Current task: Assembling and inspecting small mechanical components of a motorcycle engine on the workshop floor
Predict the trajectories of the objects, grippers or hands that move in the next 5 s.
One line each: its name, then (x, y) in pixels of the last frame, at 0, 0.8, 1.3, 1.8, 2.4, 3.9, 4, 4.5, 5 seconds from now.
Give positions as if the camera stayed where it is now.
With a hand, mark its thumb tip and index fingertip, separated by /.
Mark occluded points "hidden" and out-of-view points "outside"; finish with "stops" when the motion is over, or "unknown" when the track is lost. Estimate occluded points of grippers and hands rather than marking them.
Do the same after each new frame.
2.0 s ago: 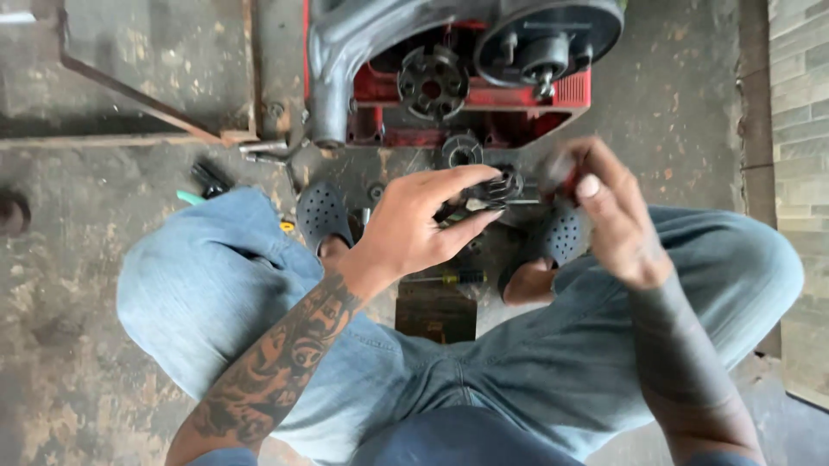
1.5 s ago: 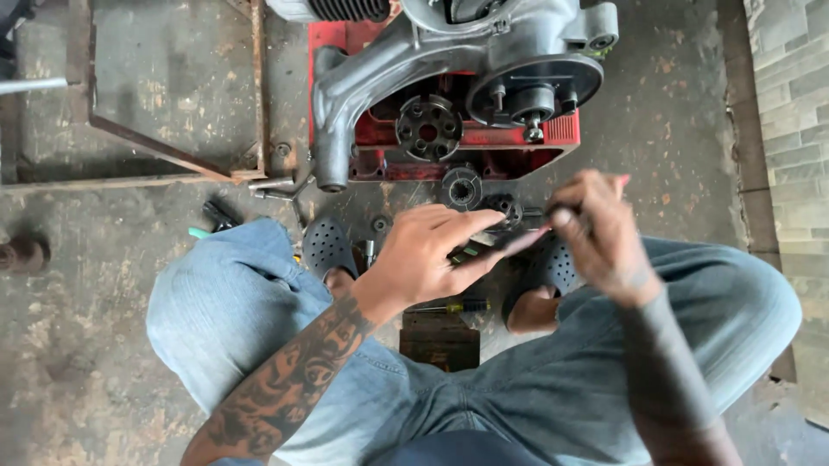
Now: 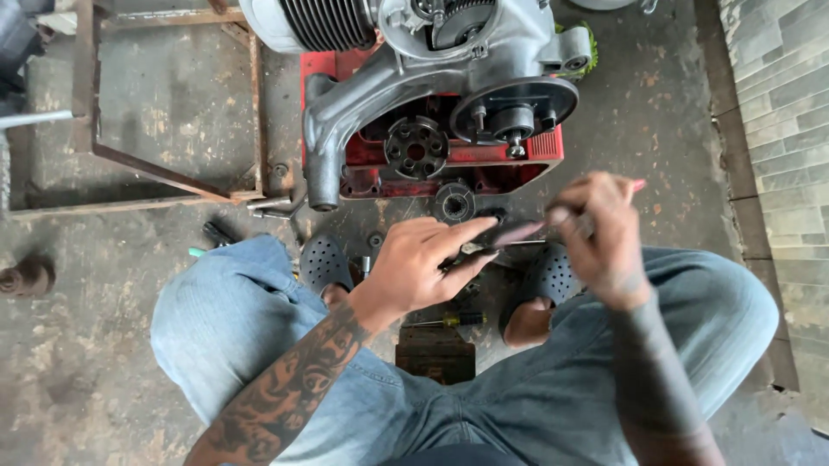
pink toothbrush with blackened bristles: (557, 220) (546, 238) (571, 214) (561, 216) (567, 211) (559, 223) (550, 231) (546, 232) (509, 231)
left hand: (482, 254)/(493, 218) (477, 265)/(484, 227) (482, 260)/(488, 221) (487, 258)/(491, 224) (488, 253)/(493, 215) (484, 256)/(492, 219) (485, 260)/(492, 223) (481, 255)/(492, 221) (486, 235)/(507, 216)
right hand: (550, 209)/(550, 211) (531, 233)/(537, 231) (570, 202)/(567, 205) (557, 203)/(552, 205) (562, 198)/(554, 204) (559, 209)/(554, 213) (541, 225)/(539, 225) (543, 215)/(540, 220) (498, 250)/(493, 229)

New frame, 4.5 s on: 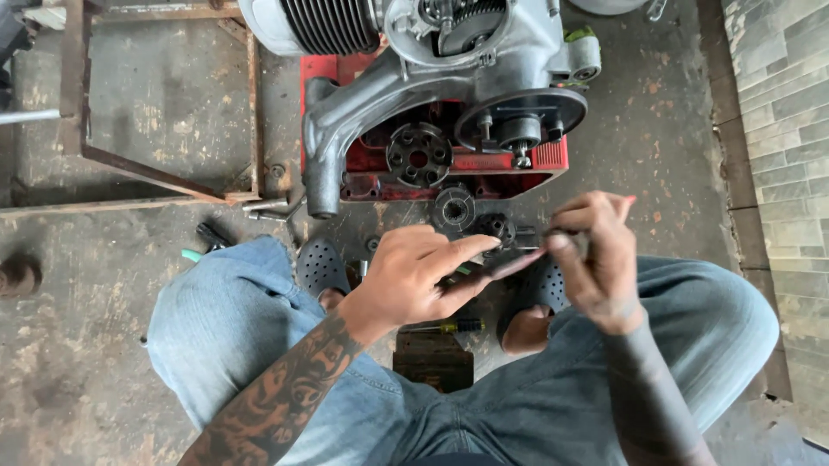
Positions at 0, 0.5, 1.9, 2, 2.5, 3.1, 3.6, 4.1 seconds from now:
pink toothbrush with blackened bristles: (551, 246) (513, 244) (553, 209) (545, 238) (552, 228) (564, 222) (549, 263) (549, 265)
small metal coil spring: (484, 259) (495, 251) (489, 227) (485, 230) (486, 238) (489, 237) (499, 242) (497, 249)
left hand: (484, 269)/(497, 235) (490, 248)/(512, 230) (463, 226)/(495, 216) (458, 224)/(494, 211) (458, 227)/(496, 227) (487, 240)/(502, 238) (493, 266)/(500, 232) (517, 270)/(524, 246)
right hand: (549, 229)/(545, 233) (501, 263)/(496, 241) (560, 209)/(548, 205) (545, 241)/(529, 231) (552, 231)/(538, 220) (582, 226)/(531, 206) (507, 255)/(506, 237) (519, 248)/(497, 241)

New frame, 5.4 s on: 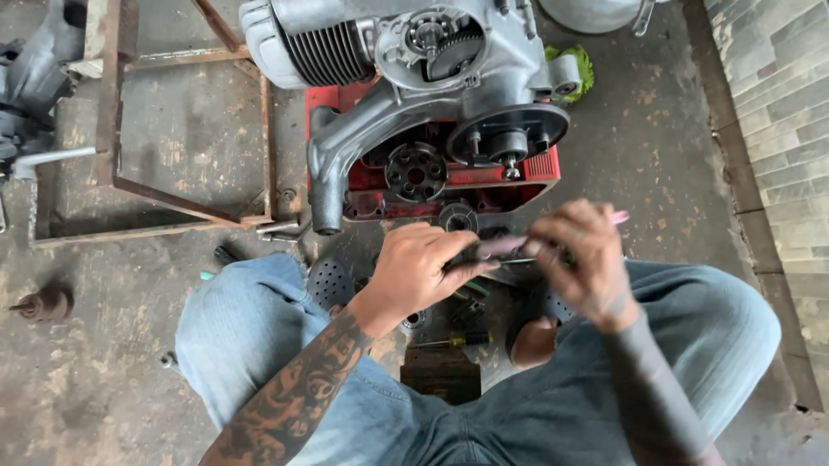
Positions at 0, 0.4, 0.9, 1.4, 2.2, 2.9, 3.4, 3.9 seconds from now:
pink toothbrush with blackened bristles: (544, 238) (548, 234) (559, 229) (564, 257) (544, 275) (572, 227) (564, 233) (528, 229)
left hand: (483, 260)/(476, 242) (487, 267)/(473, 244) (487, 268)/(468, 248) (470, 266)/(457, 246) (484, 273)/(473, 246) (476, 268)/(473, 239) (471, 273)/(478, 243) (468, 278)/(473, 244)
right hand: (526, 245)/(526, 233) (529, 241)/(529, 230) (532, 242)/(537, 230) (539, 260)/(544, 246) (543, 282)/(537, 272) (561, 233)/(551, 220) (545, 243)/(539, 228) (522, 259)/(504, 247)

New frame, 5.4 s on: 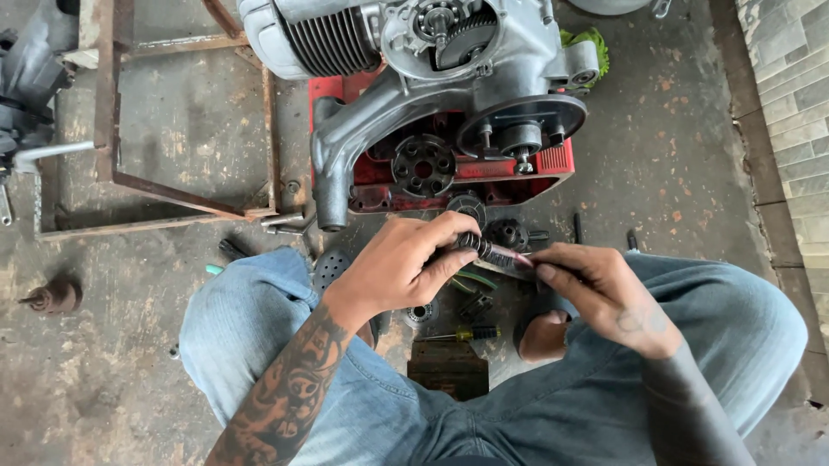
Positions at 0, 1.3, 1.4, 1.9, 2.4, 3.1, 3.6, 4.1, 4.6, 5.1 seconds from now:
pink toothbrush with blackened bristles: (534, 264) (534, 259) (538, 268) (540, 267) (533, 253) (541, 266) (544, 246) (563, 247) (576, 239) (561, 262)
small metal coil spring: (474, 243) (472, 239) (475, 240) (479, 241) (475, 232) (479, 239) (463, 217) (489, 242) (489, 243) (509, 239)
left hand: (466, 252)/(478, 234) (471, 241)/(479, 233) (474, 256)/(482, 231) (472, 257)/(481, 232) (467, 244)/(481, 219) (470, 250)/(488, 224) (459, 228)/(475, 201) (471, 223)/(495, 229) (473, 220)/(490, 243) (505, 246)/(500, 241)
right hand: (547, 273)/(529, 274) (544, 263)/(533, 255) (544, 276)/(533, 264) (548, 274)/(530, 257) (528, 271)/(536, 258) (527, 273)/(528, 266) (549, 248)/(524, 254) (549, 252)/(536, 235) (568, 240)/(558, 229) (507, 258)/(504, 233)

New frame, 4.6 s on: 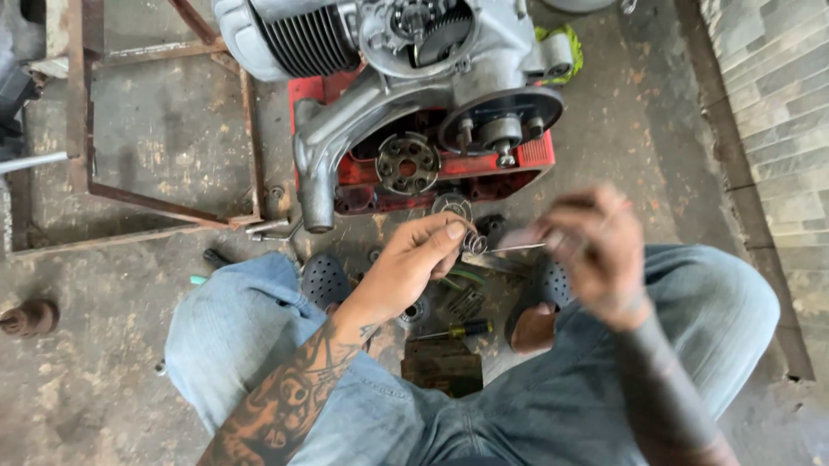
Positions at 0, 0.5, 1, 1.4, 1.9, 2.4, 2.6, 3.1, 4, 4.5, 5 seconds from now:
pink toothbrush with blackened bristles: (557, 233) (544, 257) (534, 247) (562, 217) (543, 230) (531, 254) (559, 235) (576, 228) (428, 204) (325, 185) (320, 199)
small metal coil spring: (473, 242) (490, 238) (478, 236) (466, 233) (472, 249) (491, 244) (518, 222) (541, 214) (388, 209) (338, 208) (289, 208)
small dark metal spring cup: hidden hidden hidden hidden hidden hidden (463, 264) (462, 249) (217, 250) (197, 229) (195, 213)
left hand: (455, 220)/(473, 242) (488, 244)/(483, 239) (496, 257)/(495, 232) (470, 242)/(468, 215) (472, 255)/(472, 232) (481, 236)/(501, 254) (455, 240)/(502, 227) (448, 243)/(479, 205) (196, 232)/(207, 210) (177, 216)/(179, 197) (174, 200)/(177, 181)
right hand: (549, 235)/(539, 225) (491, 256)/(488, 231) (504, 243)/(487, 235) (539, 218)/(528, 205) (534, 230)/(517, 236) (484, 267)/(482, 227) (519, 238)/(514, 211) (554, 216)/(536, 205) (394, 227)/(402, 199) (320, 204)/(315, 186) (321, 217)/(309, 197)

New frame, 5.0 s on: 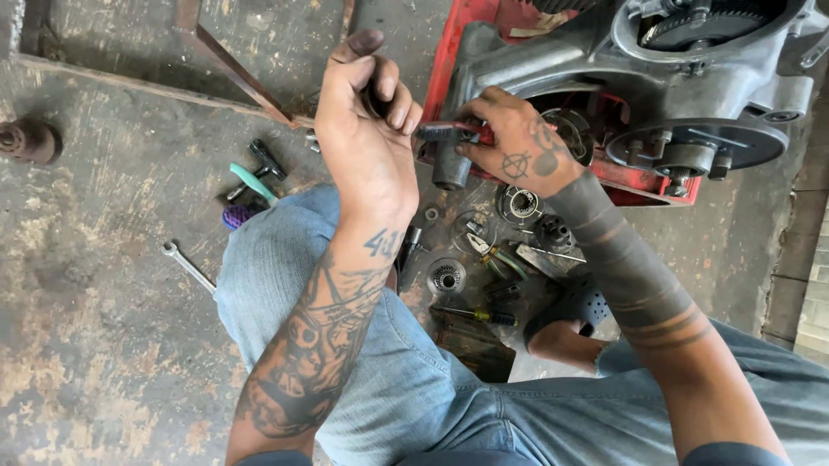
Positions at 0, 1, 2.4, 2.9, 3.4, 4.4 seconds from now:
pink toothbrush with blackened bristles: (477, 131) (482, 123) (771, 320) outside (792, 344) (766, 339)
small metal coil spring: (464, 135) (475, 133) (527, 203) stops
small dark metal spring cup: (377, 100) (403, 100) (707, 274) (674, 262) (699, 282) (712, 304)
left hand: (359, 70)/(374, 42) (392, 83)/(404, 32) (704, 276)/(720, 246) (666, 289)/(686, 246) (681, 303)/(717, 275) (699, 330)/(730, 293)
right hand: (466, 153)/(463, 122) (471, 157)/(468, 115) (703, 300)/(744, 261) (813, 324)/(807, 295) (761, 337)/(745, 301) (743, 347)/(735, 329)

